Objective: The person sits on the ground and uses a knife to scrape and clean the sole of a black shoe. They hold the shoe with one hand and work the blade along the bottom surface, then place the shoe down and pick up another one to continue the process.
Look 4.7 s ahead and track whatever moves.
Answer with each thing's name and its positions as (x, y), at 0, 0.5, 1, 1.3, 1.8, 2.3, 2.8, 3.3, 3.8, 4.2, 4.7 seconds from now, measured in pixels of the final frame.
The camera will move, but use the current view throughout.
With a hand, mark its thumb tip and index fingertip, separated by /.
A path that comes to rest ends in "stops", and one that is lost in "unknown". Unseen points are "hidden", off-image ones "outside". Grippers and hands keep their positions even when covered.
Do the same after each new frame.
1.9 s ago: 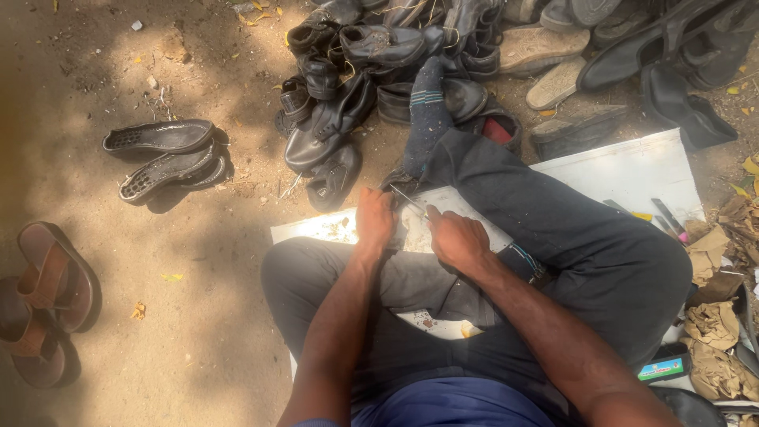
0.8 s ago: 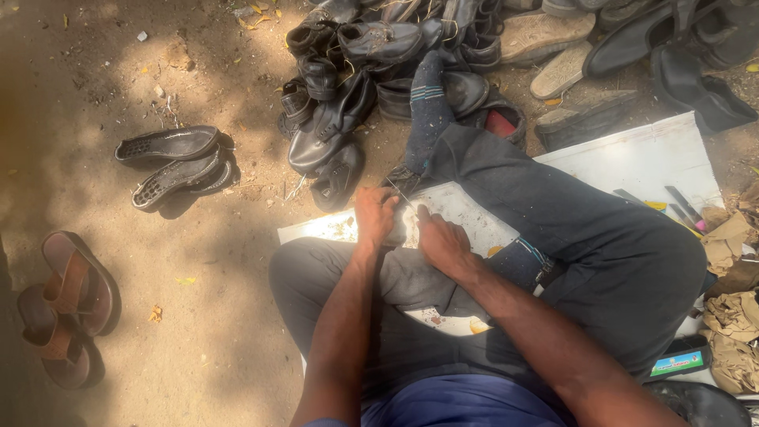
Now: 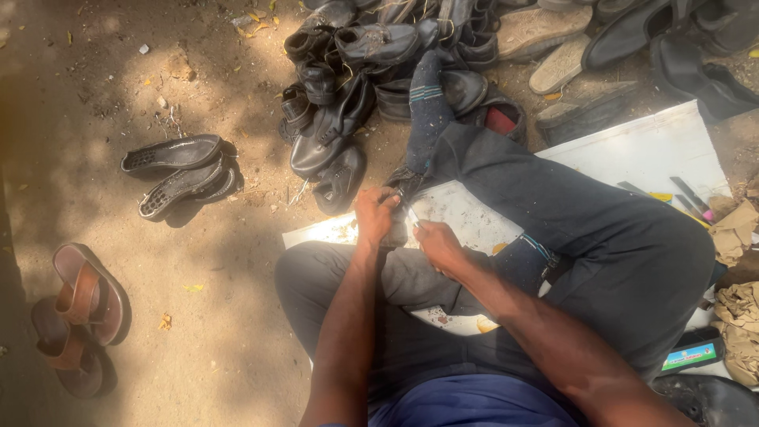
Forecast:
knife with yellow handle: (415, 222) (432, 240) (439, 233) (441, 238) (446, 240) (452, 236) (441, 224) (455, 242) (455, 209) (451, 207) (448, 217)
small black shoe sole: (404, 187) (421, 192) (434, 192) (437, 195) (437, 192) (451, 190) (451, 191) (447, 200) (406, 210) stops
small worn black shoe upper: (397, 204) (416, 217) (428, 218) (430, 214) (434, 206) (444, 187) (443, 188) (442, 193) (423, 185) (425, 186) (427, 178)
left hand: (396, 195)/(394, 190) (422, 204)/(423, 200) (432, 205)/(435, 199) (428, 206)/(431, 200) (429, 213)/(433, 207) (453, 200)/(451, 197) (450, 190)/(448, 190) (431, 208)/(435, 205) (434, 200)/(430, 190) (432, 195)/(428, 185) (427, 187)/(421, 179)
right hand: (414, 227)/(414, 238) (432, 247)/(429, 242) (436, 243)/(440, 242) (436, 242)/(438, 240) (444, 247)/(441, 256) (446, 242)/(443, 250) (436, 228)/(435, 232) (449, 248)/(445, 251) (460, 219)/(460, 222) (457, 217)/(459, 219) (449, 226)/(451, 225)

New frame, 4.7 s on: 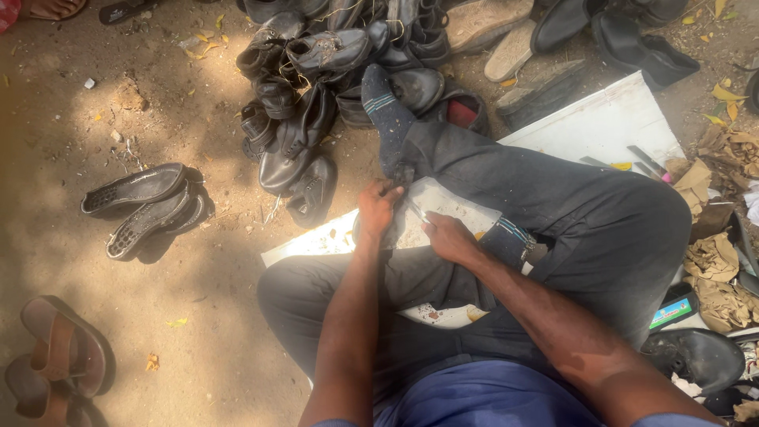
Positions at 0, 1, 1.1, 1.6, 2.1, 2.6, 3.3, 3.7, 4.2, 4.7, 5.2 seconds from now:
knife with yellow handle: (422, 216) (402, 221) (407, 241) (418, 224) (420, 236) (422, 230) (415, 245) (433, 267) (386, 195) (391, 202) (406, 227)
small black shoe sole: (382, 213) (381, 210) (383, 207) (393, 206) (399, 215) (402, 210) (414, 207) (409, 211) (395, 209) (394, 199) (401, 207)
small worn black shoe upper: (397, 180) (374, 175) (370, 172) (375, 177) (376, 181) (372, 182) (370, 189) (366, 198) (366, 196) (366, 198) (362, 216)
left hand: (398, 189)/(392, 182) (376, 180)/(377, 176) (373, 177)/(374, 173) (408, 195)/(380, 177) (391, 188)/(378, 179) (386, 186)/(382, 181) (382, 193)/(383, 184) (380, 200)/(376, 196) (382, 206)/(378, 202) (382, 207)/(375, 204) (375, 214)/(369, 210)
right hand: (424, 225)/(427, 224) (408, 237)/(411, 235) (407, 246)/(411, 241) (418, 226)/(421, 228) (421, 245)/(425, 250) (424, 243)/(426, 253) (408, 252)/(410, 256) (435, 281)/(433, 268) (394, 204)/(389, 193) (401, 212)/(396, 202) (425, 235)/(416, 224)

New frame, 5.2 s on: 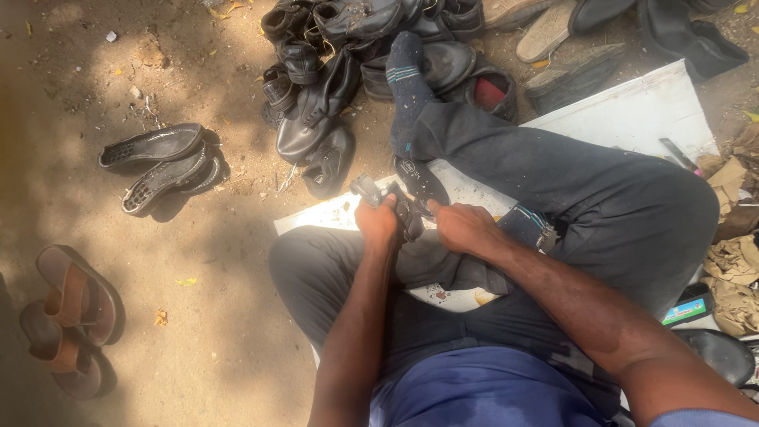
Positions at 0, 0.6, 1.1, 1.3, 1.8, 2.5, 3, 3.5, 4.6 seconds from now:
knife with yellow handle: (425, 211) (448, 235) (424, 193) (417, 190) (422, 199) (452, 221) (445, 220) (459, 175) (446, 176)
small black shoe sole: (420, 190) (440, 207) (432, 185) (425, 184) (423, 185) (428, 183) (438, 184) (415, 179) (50, 105)
small worn black shoe upper: (379, 197) (392, 212) (381, 183) (378, 184) (382, 184) (423, 168) (381, 156) hidden hidden
left hand: (393, 195)/(387, 191) (411, 216)/(398, 209) (394, 180)/(372, 179) (393, 181)/(376, 175) (396, 183)/(383, 175) (446, 183)/(413, 162) (412, 189)/(383, 159) (414, 184)/(390, 187) (288, 107)/(280, 106)
right hand: (444, 220)/(434, 208) (452, 239)/(445, 222) (431, 199)/(430, 182) (422, 195)/(420, 184) (426, 206)/(424, 195) (459, 227)/(455, 211) (456, 229)/(449, 211) (466, 196)/(465, 175) (457, 200)/(456, 176)

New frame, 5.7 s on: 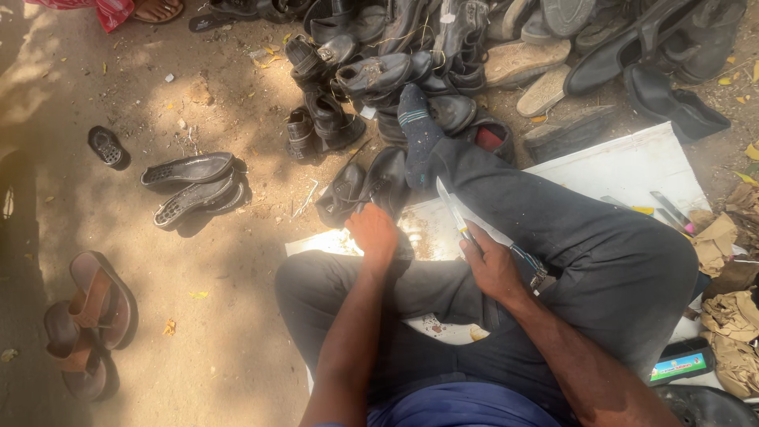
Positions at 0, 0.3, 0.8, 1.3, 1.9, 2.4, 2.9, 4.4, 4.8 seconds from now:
knife with yellow handle: (458, 218) (451, 244) (432, 236) (388, 212) (394, 224) (392, 230) (391, 221) (445, 280) (439, 283)
large black leather shoe: (385, 187) (390, 191) (380, 190) (376, 187) (371, 187) (375, 190) (375, 184) (413, 205) (416, 203)
left hand: (381, 212)/(378, 213) (386, 214)/(389, 212) (369, 215)/(370, 214) (379, 224)/(382, 217) (375, 217)/(375, 212) (371, 216)/(369, 213) (373, 215)/(369, 211) (432, 226)/(433, 218) (433, 223)/(433, 215)
right hand: (463, 243)/(465, 221) (459, 264)/(461, 252) (440, 249)/(449, 246) (401, 225)/(409, 221) (403, 238)/(411, 234) (400, 241)/(406, 234) (395, 228)/(400, 227) (445, 285)/(449, 283) (438, 289)/(438, 290)

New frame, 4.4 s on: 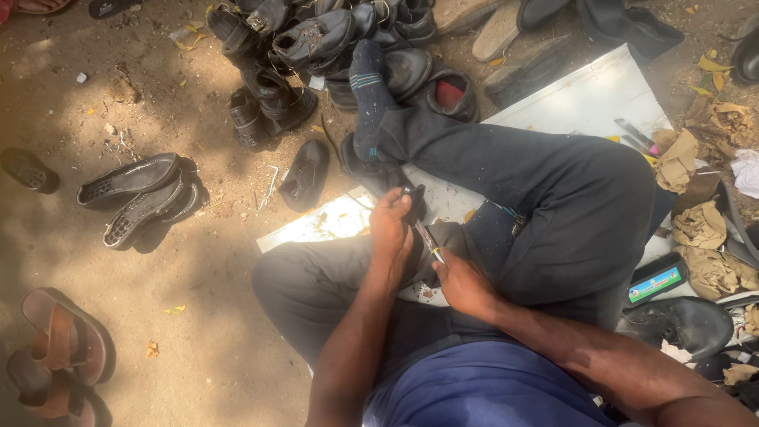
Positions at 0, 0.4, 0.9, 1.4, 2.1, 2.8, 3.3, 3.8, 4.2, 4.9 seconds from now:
knife with yellow handle: (432, 247) (426, 250) (422, 227) (437, 212) (422, 208) (433, 214) (410, 179) (397, 188) (402, 223) (397, 184)
large black leather shoe: (382, 178) (385, 174) (389, 179) (395, 164) (393, 160) (379, 193) (358, 191) (353, 179) (346, 180) (347, 188)
left hand: (406, 195)/(406, 186) (407, 192)/(404, 183) (407, 220)/(413, 198) (428, 188)/(423, 179) (417, 166)/(415, 164) (407, 197)/(404, 195) (384, 162)/(381, 162) (370, 159)/(372, 157) (354, 161)/(353, 153) (365, 148)/(358, 149)
right hand: (432, 252)/(435, 249) (427, 257)/(426, 257) (422, 236)/(418, 245) (436, 221)/(438, 229) (419, 214)/(417, 219) (432, 221)/(433, 226) (410, 184)/(414, 184) (397, 196)/(402, 199) (399, 227)/(406, 218) (394, 187)/(395, 188)

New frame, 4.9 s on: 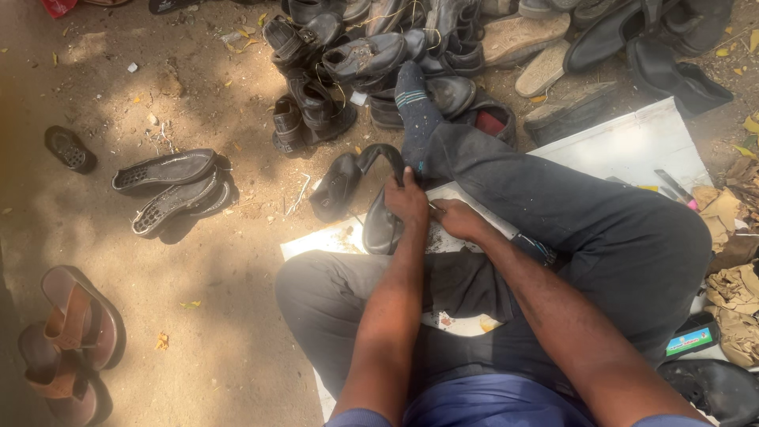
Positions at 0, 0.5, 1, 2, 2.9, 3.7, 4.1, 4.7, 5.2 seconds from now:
knife with yellow handle: (433, 208) (433, 219) (430, 232) (429, 269) hidden (403, 244) (444, 217) (447, 240) (436, 232)
large black leather shoe: (384, 204) (390, 186) (389, 191) (392, 186) (387, 177) (382, 177) (394, 178) stops
left hand: (409, 168)/(401, 168) (409, 183)/(407, 185) (401, 182)/(400, 180) (407, 199)/(379, 181) (403, 228)/(375, 196) (419, 199)/(402, 207) (415, 197)/(406, 212) (410, 194)/(405, 212) (399, 193)/(407, 211)
right hand: (430, 210)/(429, 211) (431, 222)/(436, 229) (429, 233)/(433, 229) (437, 280)/(436, 285) unknown

